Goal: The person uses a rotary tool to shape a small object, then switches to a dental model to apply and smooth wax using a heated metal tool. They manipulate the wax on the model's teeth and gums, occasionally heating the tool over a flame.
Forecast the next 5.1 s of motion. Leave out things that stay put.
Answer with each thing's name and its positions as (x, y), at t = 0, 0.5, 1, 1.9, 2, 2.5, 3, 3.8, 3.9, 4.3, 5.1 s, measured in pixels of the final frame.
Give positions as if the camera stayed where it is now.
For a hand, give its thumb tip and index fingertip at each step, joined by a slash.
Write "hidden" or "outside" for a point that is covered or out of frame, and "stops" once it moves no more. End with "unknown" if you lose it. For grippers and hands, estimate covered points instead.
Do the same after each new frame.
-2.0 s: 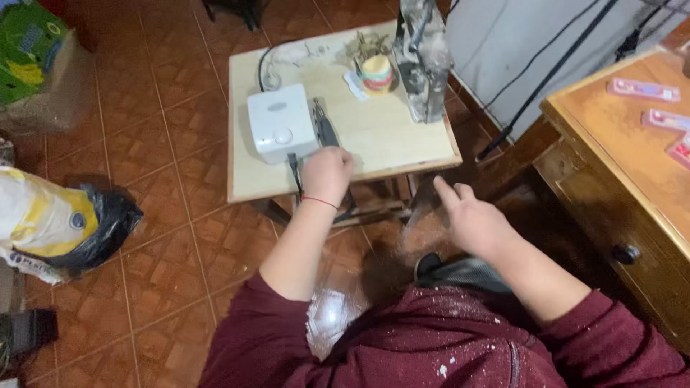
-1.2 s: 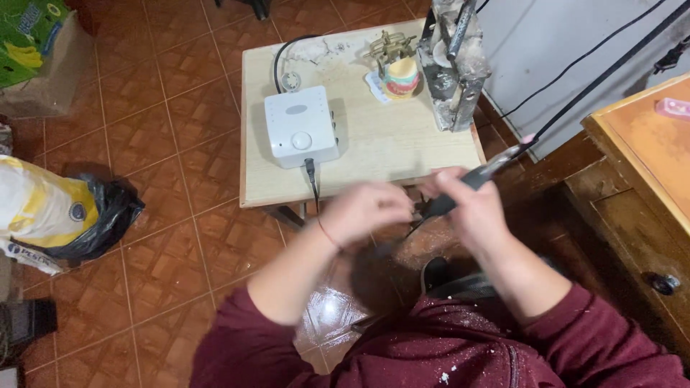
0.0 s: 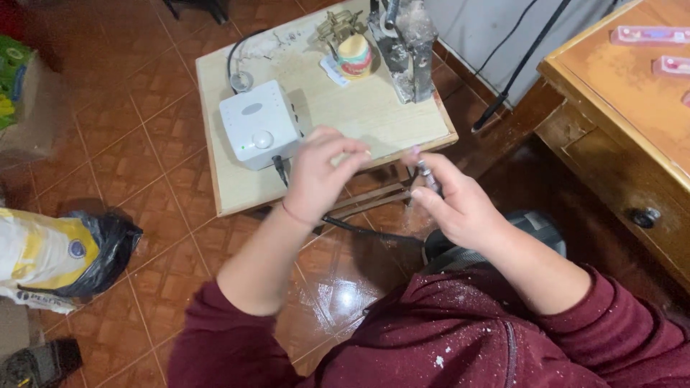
dark rotary handpiece with pink bur: (429, 180) (432, 206) (434, 207) (433, 207) (433, 207) (438, 208) stops
small ivory artificial tooth: hidden (411, 202) (419, 206) (415, 207) (414, 208) (417, 205) (418, 204) (418, 207) (418, 206) (420, 213) (418, 214)
left hand: (365, 161)/(364, 154) (412, 205)/(409, 195) (421, 208)/(414, 198) (414, 211)/(409, 200) (414, 210)/(409, 200) (414, 208)/(409, 200) (415, 208)/(411, 201) (416, 210)/(413, 201) stops
right hand: (414, 192)/(409, 163) (404, 216)/(418, 213) (409, 217)/(417, 214) (406, 219)/(434, 210) (406, 216)/(429, 212) (408, 218)/(435, 210) (409, 216)/(435, 210) (412, 214)/(421, 218) (412, 216)/(425, 216) (412, 222)/(439, 215) (412, 220)/(437, 216)

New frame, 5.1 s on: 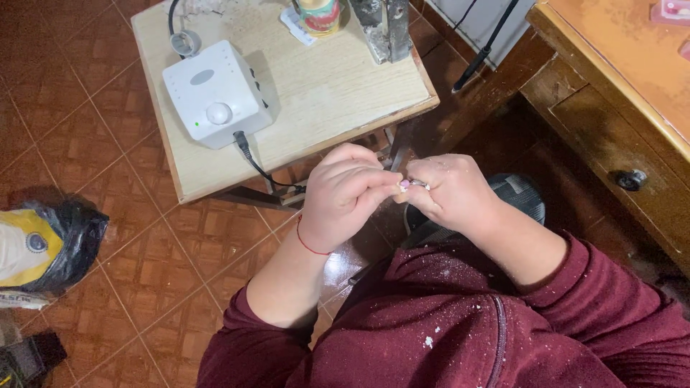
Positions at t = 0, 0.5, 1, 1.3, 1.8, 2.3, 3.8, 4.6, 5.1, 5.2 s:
dark rotary handpiece with pink bur: (419, 184) (410, 184) (423, 180) (424, 181) (424, 182) (444, 175) (443, 180) (434, 191) stops
small ivory artificial tooth: (398, 188) (394, 181) (404, 178) (405, 180) (402, 179) (396, 172) (405, 180) (415, 196) stops
left hand: (398, 188)/(395, 177) (392, 183)/(391, 175) (403, 179)/(402, 169) (404, 183)/(401, 172) (401, 183)/(397, 174) (397, 178)/(388, 166) (406, 187)/(403, 170) (414, 204)/(413, 189) stops
right hand: (394, 194)/(420, 189) (388, 196)/(408, 185) (397, 187)/(401, 191) (397, 187)/(408, 192) (399, 185)/(411, 191) (407, 168)/(401, 176) (414, 176)/(413, 183) (412, 197)/(429, 198) (408, 203)/(428, 195) (408, 205)/(426, 195)

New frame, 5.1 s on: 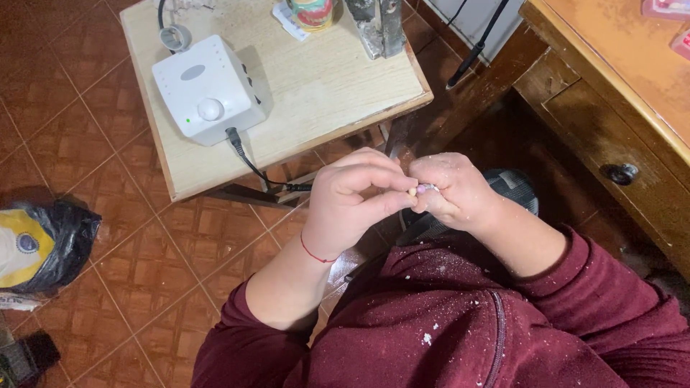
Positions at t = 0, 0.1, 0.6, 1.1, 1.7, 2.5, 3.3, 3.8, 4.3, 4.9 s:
right hand: (405, 200)/(425, 193) (406, 203)/(423, 192) (406, 196)/(429, 191) (404, 197)/(429, 190) (403, 191)/(429, 189) (402, 200)/(425, 185) (406, 192)/(399, 190) (407, 196)/(406, 191) (408, 188)/(431, 186) (405, 196)/(430, 183)

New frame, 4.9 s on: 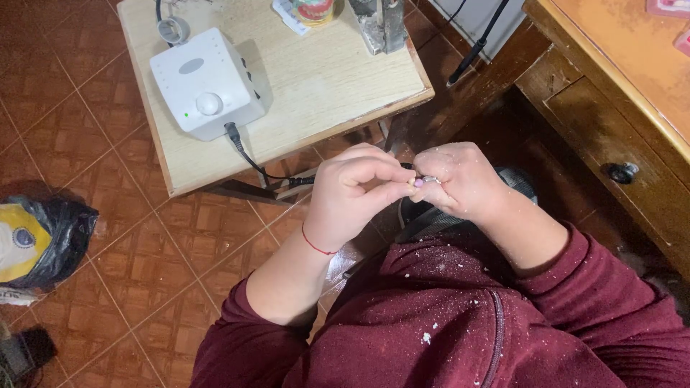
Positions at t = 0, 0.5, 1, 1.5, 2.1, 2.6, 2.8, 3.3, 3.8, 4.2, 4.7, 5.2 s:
dark rotary handpiece with pink bur: (430, 179) (432, 175) (432, 177) (432, 179) (433, 181) (451, 181) (459, 172) (457, 171) (456, 169) (454, 169) (440, 183) (439, 182)
left hand: (410, 189)/(409, 177) (410, 187)/(408, 177) (413, 186)/(410, 178) (415, 191)/(413, 182) (415, 190)/(411, 182) (414, 187)/(402, 176) (413, 185)/(399, 176) (418, 194)/(407, 180) (416, 190)/(414, 173) (418, 193)/(417, 174) (423, 191)/(425, 177) (422, 192)/(421, 183)
right hand: (406, 193)/(431, 181) (404, 192)/(429, 178) (405, 196)/(429, 178) (407, 192)/(425, 187) (409, 186)/(425, 185) (416, 187)/(416, 182) (420, 182)/(415, 179) (420, 178)/(417, 180) (419, 173)/(417, 179) (419, 174)/(417, 180) (415, 190)/(432, 190) (417, 187)/(433, 192)

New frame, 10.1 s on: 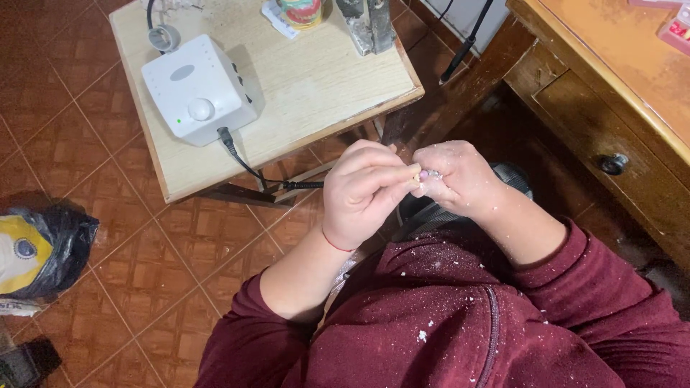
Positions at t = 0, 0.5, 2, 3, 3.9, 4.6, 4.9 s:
dark rotary handpiece with pink bur: (433, 175) (433, 176) (429, 176) (445, 138) (322, 98) (272, 101) (272, 101)
left hand: (415, 184)/(417, 170) (414, 182)/(414, 173) (413, 184)/(411, 174) (273, 121)/(272, 117) (351, 144)/(347, 145) (516, 215)/(517, 203) (416, 170)/(407, 168)
right hand: (408, 189)/(427, 179) (407, 188)/(431, 178) (407, 182)/(414, 186) (436, 154)/(440, 98) (442, 147)/(440, 121) (433, 175)/(429, 144) (507, 226)/(508, 194)

